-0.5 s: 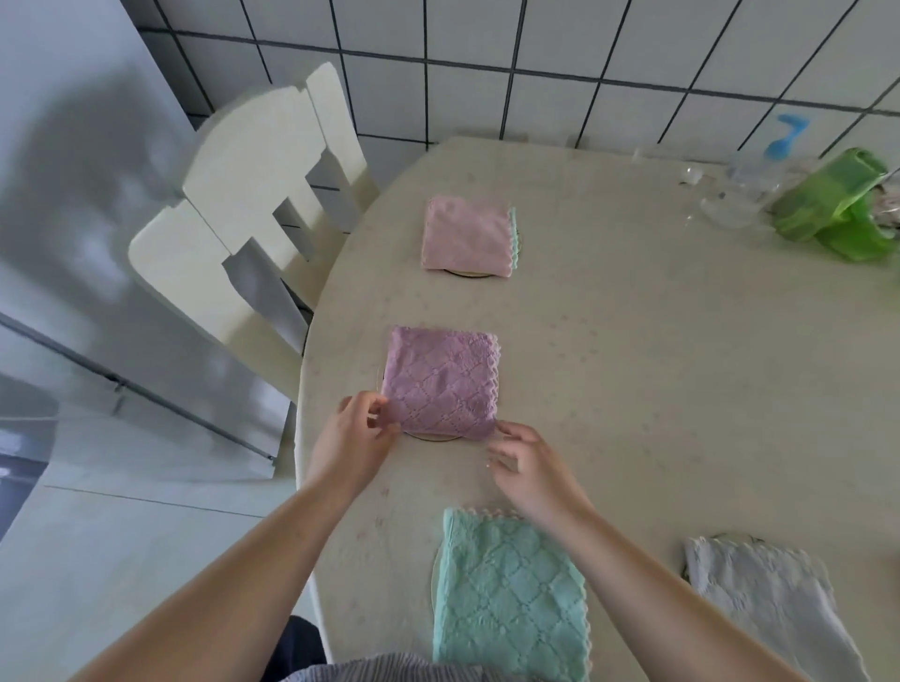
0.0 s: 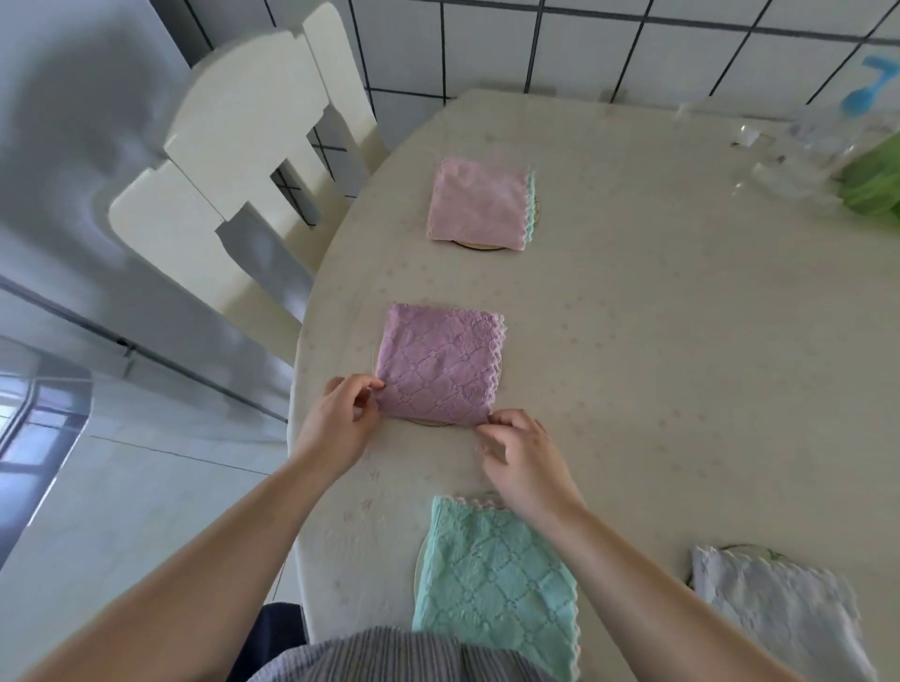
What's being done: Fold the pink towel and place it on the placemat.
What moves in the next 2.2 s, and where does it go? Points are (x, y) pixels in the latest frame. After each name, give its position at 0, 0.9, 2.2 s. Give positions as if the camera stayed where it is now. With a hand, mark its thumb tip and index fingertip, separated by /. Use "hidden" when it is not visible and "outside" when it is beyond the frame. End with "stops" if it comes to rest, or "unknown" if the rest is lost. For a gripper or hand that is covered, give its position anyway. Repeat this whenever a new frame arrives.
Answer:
purple-pink quilted towel: (440, 364) (435, 363) (433, 346)
left hand: (374, 402)/(384, 387) (381, 373)/(402, 326) (474, 231)/(490, 219)
right hand: (479, 441)/(473, 420) (366, 433)/(404, 388) (445, 240)/(499, 207)

